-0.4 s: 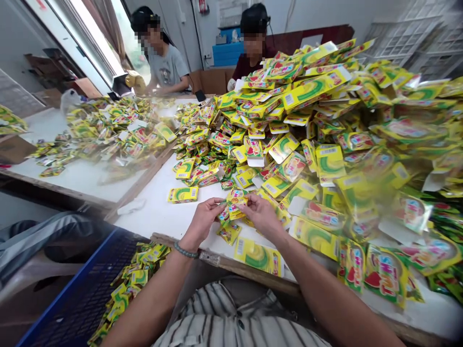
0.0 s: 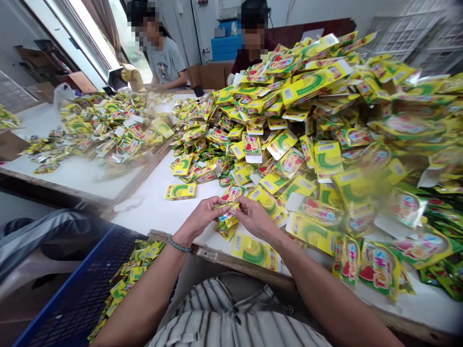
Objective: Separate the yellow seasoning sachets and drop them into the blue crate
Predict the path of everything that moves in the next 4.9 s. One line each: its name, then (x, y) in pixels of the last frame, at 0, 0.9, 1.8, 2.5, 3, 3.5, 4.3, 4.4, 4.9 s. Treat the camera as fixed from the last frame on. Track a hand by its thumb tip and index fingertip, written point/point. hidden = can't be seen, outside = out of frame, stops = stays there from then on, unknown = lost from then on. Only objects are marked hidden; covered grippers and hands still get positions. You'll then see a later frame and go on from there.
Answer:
yellow watermelon-print box: hidden (215, 200) (223, 220) (219, 216) (212, 224) (220, 215) hidden hidden hidden
left hand: (232, 206)/(226, 207) (213, 193)/(210, 194) (228, 213)/(224, 204) (225, 211)/(221, 203) (222, 216)/(218, 211) (226, 218)/(224, 209) (159, 130)/(136, 120) (200, 147)/(189, 143) (220, 182)/(219, 178)

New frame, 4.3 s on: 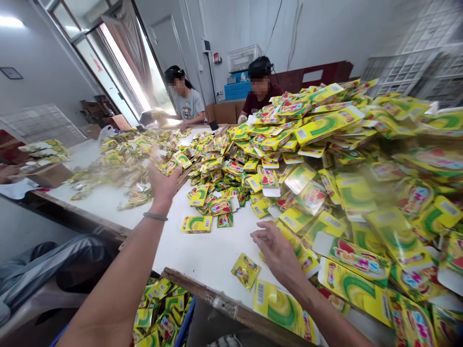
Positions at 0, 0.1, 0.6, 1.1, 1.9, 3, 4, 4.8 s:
yellow watermelon-print box: (221, 206) (221, 206) (221, 206) (221, 206) hidden (220, 246) (237, 251) (242, 260)
bunch of small yellow sachets: hidden hidden hidden (268, 229) (257, 238) (263, 234) (257, 243) (254, 239)
left hand: (183, 167)/(164, 158) (217, 180)/(207, 175) (238, 216)/(236, 211) (243, 216)/(240, 215) (254, 234)/(251, 233) (223, 256)/(228, 237) (244, 253)/(240, 248) (248, 251)/(244, 242)
right hand: (256, 236)/(256, 226) (255, 238)/(253, 230) (261, 235)/(259, 225) (267, 226)/(278, 238) (261, 237)/(257, 228) (263, 232)/(262, 229) (257, 240)/(255, 237) (256, 240)/(256, 236)

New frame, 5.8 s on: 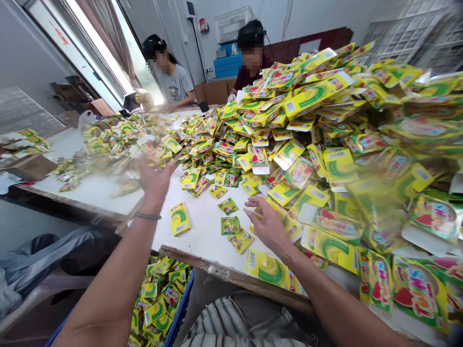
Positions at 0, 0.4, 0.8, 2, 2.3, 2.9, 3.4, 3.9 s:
yellow box with green swirl: (179, 219) (179, 219) (179, 219) (179, 219) (170, 212) (224, 237) (234, 240) (232, 236)
bunch of green and yellow sachets: (228, 206) (225, 204) (239, 221) (236, 226) (242, 221) (241, 211) (247, 217) (247, 214)
left hand: (175, 161)/(162, 155) (226, 204)/(220, 202) (236, 215)/(232, 216) (243, 229)/(239, 226) (203, 207)/(191, 208) (231, 230)/(234, 224) (243, 235)/(240, 225) (239, 228)/(236, 220)
right hand: (248, 209)/(247, 200) (245, 215)/(243, 216) (240, 217)/(242, 221) (237, 220)/(237, 212) (237, 219)/(248, 226) (243, 210)/(244, 205) (239, 217)/(244, 220) (239, 213)/(240, 210)

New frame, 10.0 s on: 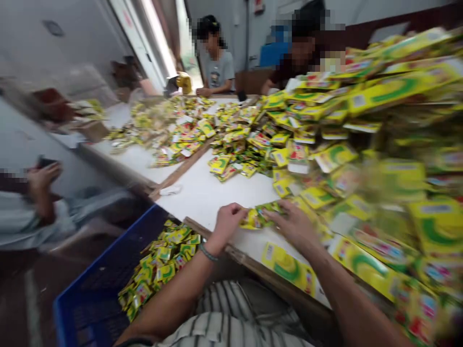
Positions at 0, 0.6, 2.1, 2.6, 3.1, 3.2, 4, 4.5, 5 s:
bunch of green and yellow sachets: (259, 216) (267, 215) hidden hidden (282, 205) (280, 210) (269, 212) hidden hidden
yellow watermelon-print box: hidden hidden (232, 207) (243, 210) (252, 216) (251, 219) (251, 225) (251, 226) (203, 139)
left hand: (252, 210)/(248, 216) (263, 207)/(257, 212) (238, 212)/(233, 201) (247, 217)/(241, 210) (254, 216)/(252, 213) (254, 217)/(252, 213) (259, 221)/(255, 214) (261, 222)/(256, 219) (217, 142)/(211, 136)
right hand: (264, 212)/(268, 211) (270, 209)/(279, 214) unknown

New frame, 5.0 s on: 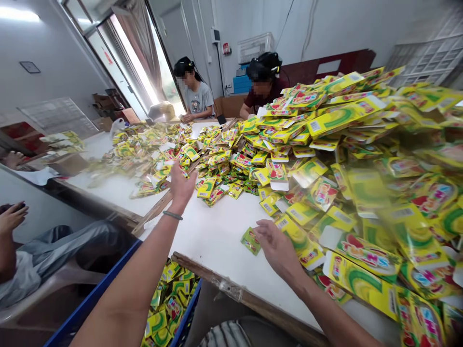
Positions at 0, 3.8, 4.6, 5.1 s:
small green sachet: (252, 240) (252, 247) (271, 233) (270, 229)
small yellow sachet: hidden (224, 189) (248, 236) (243, 229)
left hand: (199, 169)/(193, 163) (228, 197)/(222, 194) (250, 241)/(248, 241) (247, 201)/(249, 192)
right hand: (256, 231)/(256, 226) (266, 249)/(248, 236) (268, 230)/(266, 229) (272, 225)/(271, 230)

